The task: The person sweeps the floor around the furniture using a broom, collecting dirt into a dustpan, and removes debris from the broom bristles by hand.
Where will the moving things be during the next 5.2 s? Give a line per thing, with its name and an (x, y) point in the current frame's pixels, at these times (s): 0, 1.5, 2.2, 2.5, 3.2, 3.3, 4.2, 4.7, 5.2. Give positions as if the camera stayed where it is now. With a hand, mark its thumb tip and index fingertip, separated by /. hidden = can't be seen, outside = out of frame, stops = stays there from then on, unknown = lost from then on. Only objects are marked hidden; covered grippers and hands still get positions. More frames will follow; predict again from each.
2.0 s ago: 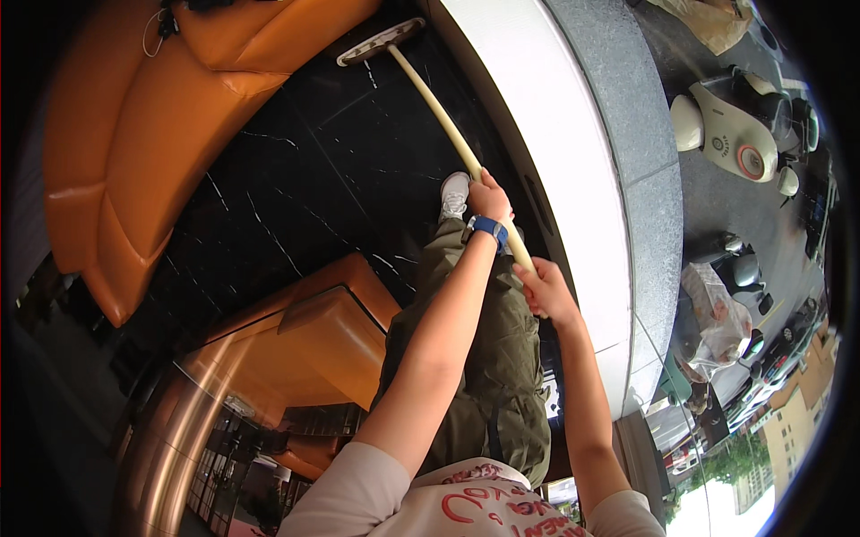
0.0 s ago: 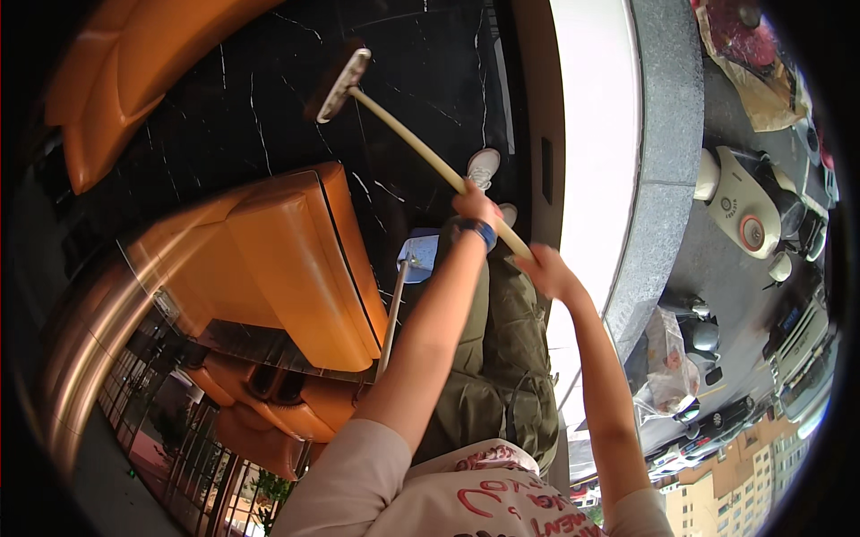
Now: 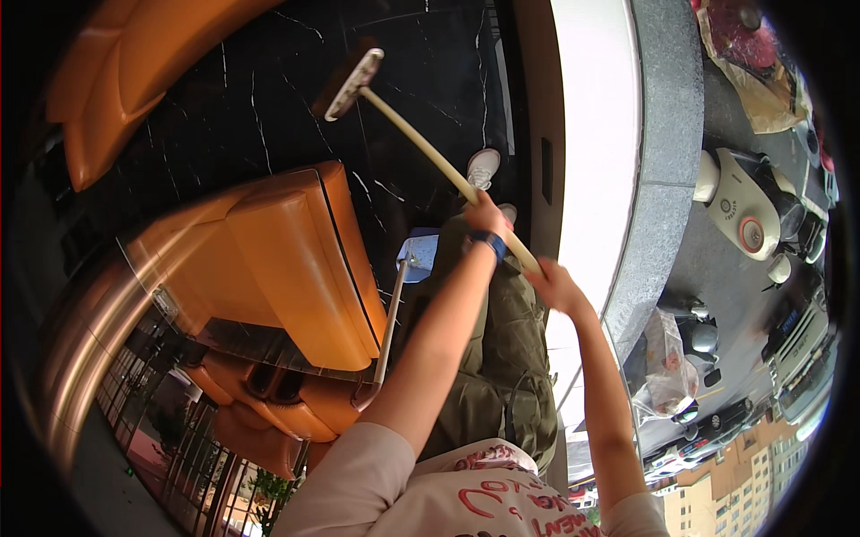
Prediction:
long-handled broom with brown bristles: (430, 152) (508, 201) (535, 264) (525, 289) (505, 344) (506, 353) (482, 403) (452, 419) (434, 419)
left hand: (477, 183)/(490, 206) (534, 255)/(535, 274) (552, 304)/(548, 314) (537, 320)/(533, 327) (516, 367)/(514, 372) (515, 371)/(512, 377) (483, 413)/(475, 412) (444, 435)/(439, 433) (422, 435)/(417, 431)
right hand: (525, 271)/(538, 278) (541, 351)/(543, 360) (547, 385)/(549, 395) (529, 400)/(529, 409) (503, 426)/(500, 430) (502, 428)/(500, 433) (466, 457)/(462, 460) (420, 467)/(416, 470) (396, 460)/(394, 462)

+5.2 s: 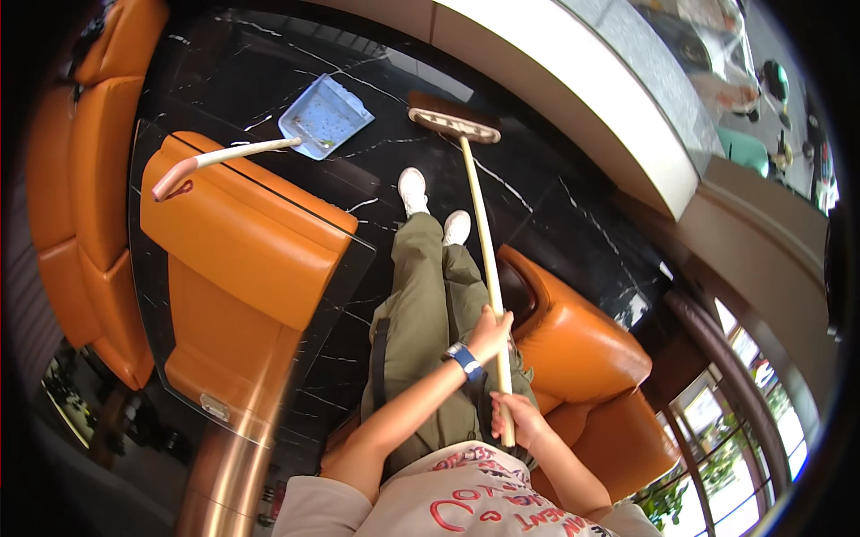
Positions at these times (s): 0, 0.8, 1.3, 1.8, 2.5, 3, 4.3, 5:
long-handled broom with brown bristles: (489, 258) (526, 234) (387, 115) (380, 90) (495, 223) (484, 265) (404, 259) (451, 249)
blue dustpan with long handle: (322, 119) (323, 119) (324, 138) (349, 146) (339, 142) (352, 133) (358, 134) (344, 142)
left hand: (507, 313)/(500, 316) (195, 185)/(181, 190) (193, 231)/(178, 244) (195, 256)/(172, 271) (187, 240)/(162, 255) (200, 206)/(188, 196) (271, 159)/(267, 153) (250, 176)/(245, 178)
right hand: (495, 396)/(498, 405) (565, 383)/(568, 391) (459, 213)/(480, 226) (458, 148)/(478, 160) (522, 347)/(525, 363) (471, 402)/(462, 419) (391, 404)/(399, 410) (426, 375)/(430, 378)

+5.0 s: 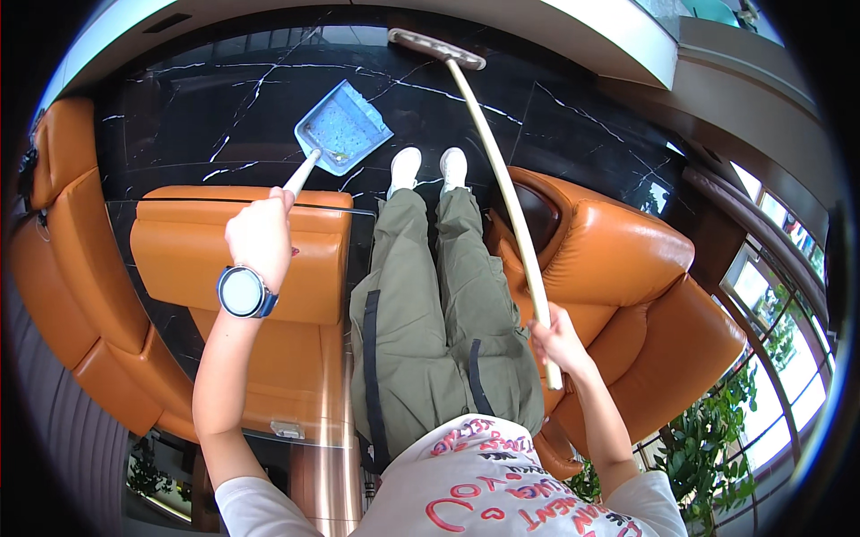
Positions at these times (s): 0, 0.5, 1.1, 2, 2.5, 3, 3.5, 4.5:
long-handled broom with brown bristles: (509, 196) (461, 218) (496, 208) (489, 245) (528, 197) (494, 226) (452, 263) (494, 228)
blue dustpan with long handle: (340, 132) (344, 133) (347, 130) (330, 153) (311, 144) (305, 140) (298, 132) (299, 144)
left hand: (283, 202)/(277, 207) (294, 190)/(287, 192) (287, 207)/(279, 214) (280, 202)/(269, 212) (251, 223)/(243, 228) (245, 196)/(243, 192) (235, 217)/(232, 208) (231, 218)/(229, 210)
right hand: (530, 323)/(534, 324) (506, 348)/(510, 346) (553, 353)/(559, 352) (567, 372)/(564, 367) (572, 338)/(573, 336) (538, 357)/(536, 350) (543, 395)/(545, 391) (568, 359)/(570, 357)

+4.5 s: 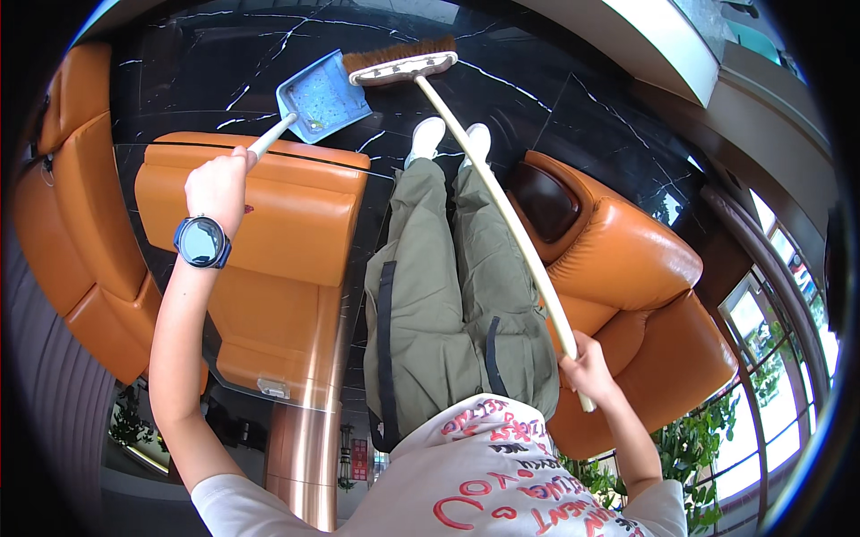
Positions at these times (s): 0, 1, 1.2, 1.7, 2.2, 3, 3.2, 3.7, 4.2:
long-handled broom with brown bristles: (509, 212) (516, 197) (510, 191) (497, 197) (581, 217) (627, 202) (610, 211) (586, 240) (640, 267)
blue dustpan with long handle: (320, 101) (323, 100) (327, 98) (327, 104) (362, 76) (488, 67) (494, 93) (483, 180) (442, 236)
left hand: (239, 170)/(237, 162) (240, 167)/(238, 159) (240, 171)/(237, 165) (237, 151)/(235, 147) (241, 190)/(224, 195) (353, 263)/(346, 277) (387, 291)/(381, 303) (419, 352)/(414, 363) (415, 375)/(411, 384)
right hand: (565, 357)/(567, 355) (567, 338)/(564, 329) (550, 331)/(555, 322) (561, 334)/(561, 329) (581, 349)/(587, 355) (590, 230)/(597, 244) (569, 252)/(573, 258) (542, 288)/(554, 300) (663, 305)/(668, 314)

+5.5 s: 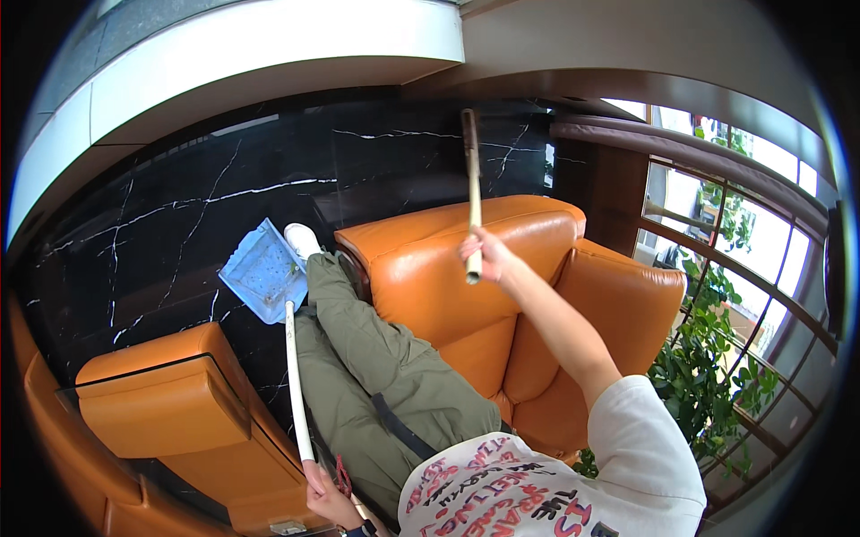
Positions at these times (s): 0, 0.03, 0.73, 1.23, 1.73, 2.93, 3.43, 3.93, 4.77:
long-handled broom with brown bristles: (474, 195) (469, 196) (301, 349) (256, 354) (144, 333) (341, 229) (224, 239) (213, 226) (371, 338)
blue dustpan with long handle: (266, 275) (266, 275) (245, 324) (246, 347) (253, 344) (257, 332) (268, 360) (283, 381) (302, 418)
left hand: (323, 469)/(332, 484) (322, 469)/(332, 483) (332, 473)/(333, 476) (360, 467)/(363, 473) (377, 463)/(381, 469) (355, 470)/(355, 479) (408, 468)/(410, 471) (421, 477)/(422, 479) (374, 488)/(374, 492)
right hand: (479, 220)/(481, 235) (468, 228)/(470, 244) (330, 415)/(340, 435) (387, 438)/(383, 428) (184, 339)/(198, 330) (496, 247)/(514, 237) (353, 238)/(363, 230) (292, 222)/(315, 212) (452, 361)/(471, 363)

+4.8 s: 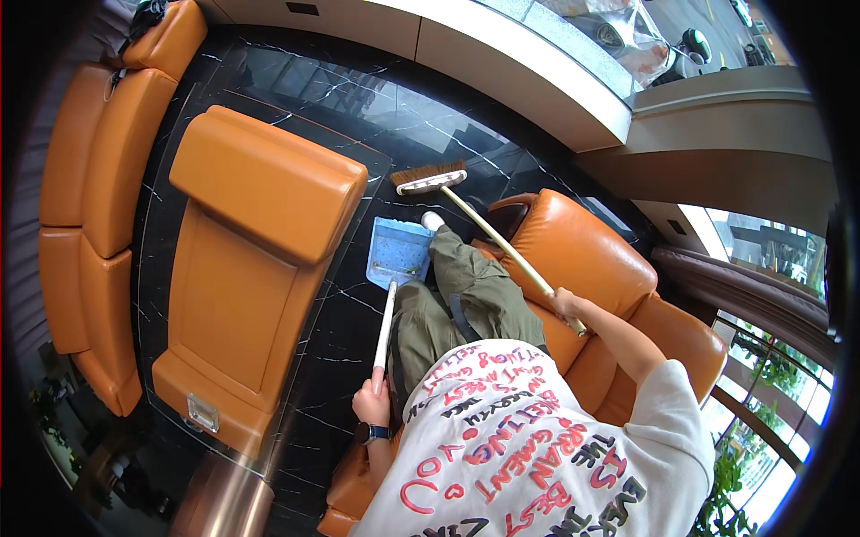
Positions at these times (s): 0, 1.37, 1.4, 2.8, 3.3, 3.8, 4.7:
long-handled broom with brown bristles: (499, 239) (464, 234) (463, 242) (455, 191) (449, 254) (438, 345) (458, 322)
blue dustpan with long handle: (399, 255) (363, 309) (361, 312) (355, 328) (348, 353) (334, 377) (326, 390)
left hand: (385, 382)/(378, 389) (357, 422)/(356, 420) (355, 424)/(351, 418) (374, 455)/(372, 458) (346, 455)/(346, 460) (335, 455)/(332, 459) (342, 474)/(345, 478)
right hand: (544, 293)/(554, 307) (491, 289)/(499, 304) (489, 298)/(497, 313) (473, 229)/(483, 250) (469, 300)/(479, 313) (463, 391)/(467, 404) (472, 359)/(477, 368)

